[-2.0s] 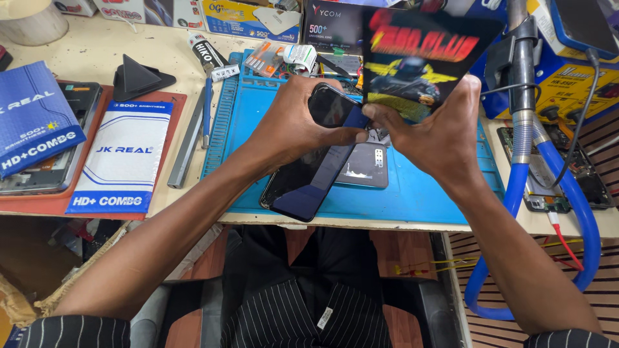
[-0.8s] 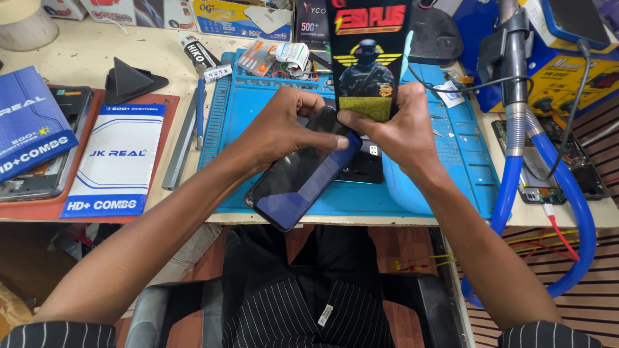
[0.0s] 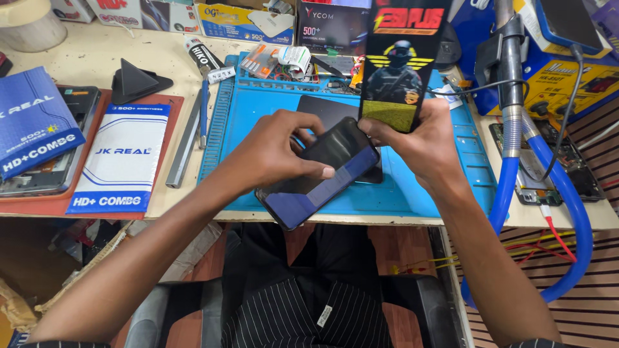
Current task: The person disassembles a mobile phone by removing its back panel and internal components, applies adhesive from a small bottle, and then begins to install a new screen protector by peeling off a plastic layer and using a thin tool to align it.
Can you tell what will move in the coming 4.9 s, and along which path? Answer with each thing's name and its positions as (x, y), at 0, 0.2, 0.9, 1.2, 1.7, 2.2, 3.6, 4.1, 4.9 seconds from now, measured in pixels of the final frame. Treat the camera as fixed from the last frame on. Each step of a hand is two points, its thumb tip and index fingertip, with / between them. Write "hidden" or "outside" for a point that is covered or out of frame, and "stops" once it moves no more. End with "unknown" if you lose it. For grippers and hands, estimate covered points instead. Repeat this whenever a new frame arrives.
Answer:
black smartphone: (317, 172) (321, 162) (322, 152) (321, 155) (323, 160) (321, 162) (323, 163) (316, 155) (325, 157)
ESD Plus screen protector card: (401, 63) (431, 66) (364, 189) (370, 93) (378, 80) (359, 84) (312, 106) (290, 210) (349, 120)
silver metal precision knife: hidden hidden hidden hidden hidden hidden hidden (373, 118) (389, 116)
left hand: (332, 176)/(323, 145) (330, 168)/(333, 131) (314, 158)/(330, 135) (310, 163)/(329, 136) (307, 160)/(332, 145) (306, 163)/(334, 149) (309, 161)/(335, 144) (308, 156)/(328, 141) (333, 160)/(325, 136)
right hand: (364, 123)/(366, 114) (374, 126)/(380, 114) (364, 148)/(367, 128) (367, 150)/(372, 137) (363, 148)/(369, 137) (351, 148)/(357, 136) (358, 154)/(383, 129) (352, 171)/(344, 147) (413, 136)/(420, 127)

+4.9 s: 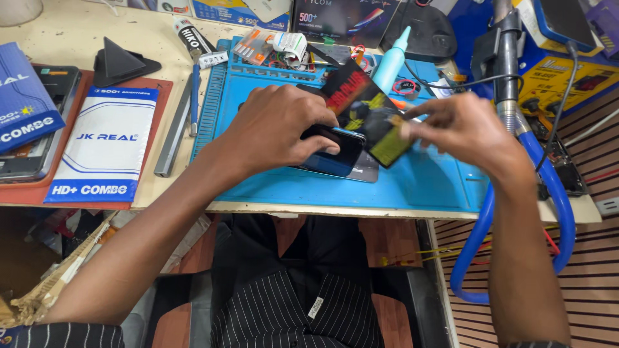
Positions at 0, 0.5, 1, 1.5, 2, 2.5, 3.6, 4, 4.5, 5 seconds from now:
black smartphone: (327, 150) (320, 148) (322, 151) (322, 152) (323, 152) (322, 153) (320, 154) (320, 155) (318, 153) (314, 156)
ESD Plus screen protector card: (366, 111) (347, 127) stops
silver metal precision knife: (391, 110) (395, 110) (427, 84) (428, 103) (433, 109) (411, 172) (436, 129) (434, 121) (410, 168) (386, 205)
left hand: (335, 153)/(328, 128) (331, 154)/(337, 126) (331, 156)/(327, 129) (331, 161)/(324, 134) (332, 163)/(325, 135) (330, 164)/(321, 136) (333, 163)/(334, 132) (333, 163)/(336, 132) (331, 163)/(337, 135) (337, 148)/(339, 130)
right hand: (413, 132)/(420, 123) (424, 113)/(419, 112) (384, 110)/(386, 104) (370, 130)/(385, 113) (366, 135)/(377, 121) (364, 150)/(359, 141) (371, 136)/(387, 129) (367, 134)/(380, 123) (364, 146)/(362, 143) (366, 156)/(362, 157)

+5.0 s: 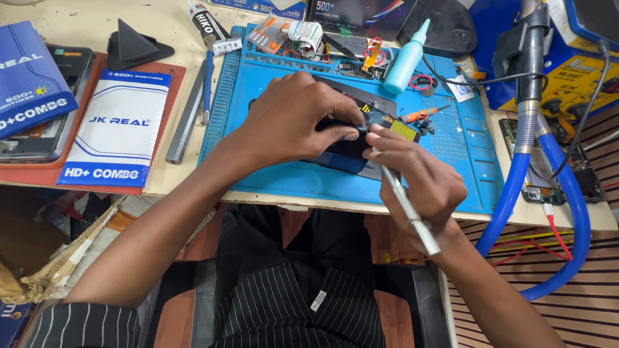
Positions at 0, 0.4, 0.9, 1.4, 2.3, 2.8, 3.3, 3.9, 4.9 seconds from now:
black smartphone: (329, 147) (331, 147) (330, 148) (324, 148) (313, 147) (315, 148) (310, 158) (282, 162) (278, 162)
ESD Plus screen protector card: (375, 116) (375, 116) (375, 116) (375, 116) (375, 116) (375, 116) (375, 116) (375, 116) (381, 90)
silver metal precision knife: (404, 201) (454, 129) (397, 209) (467, 83) hidden hidden hidden hidden hidden
small SIM card tray: hidden hidden hidden hidden hidden hidden (346, 129) (360, 131) (341, 138)
left hand: (354, 140)/(357, 121) (352, 138)/(357, 121) (348, 136)/(357, 118) (356, 125)/(355, 116) (350, 116)/(351, 105) (355, 112)/(351, 101) (351, 149)/(343, 103) (323, 156)/(325, 118) (319, 160)/(337, 103)
right hand: (384, 149)/(380, 150) (382, 129)/(397, 124) (375, 153)/(374, 156) (423, 119)/(438, 96) (362, 110)/(358, 104) (357, 125)/(353, 106) (352, 130)/(348, 126) (363, 114)/(361, 111) (387, 119)/(403, 82)

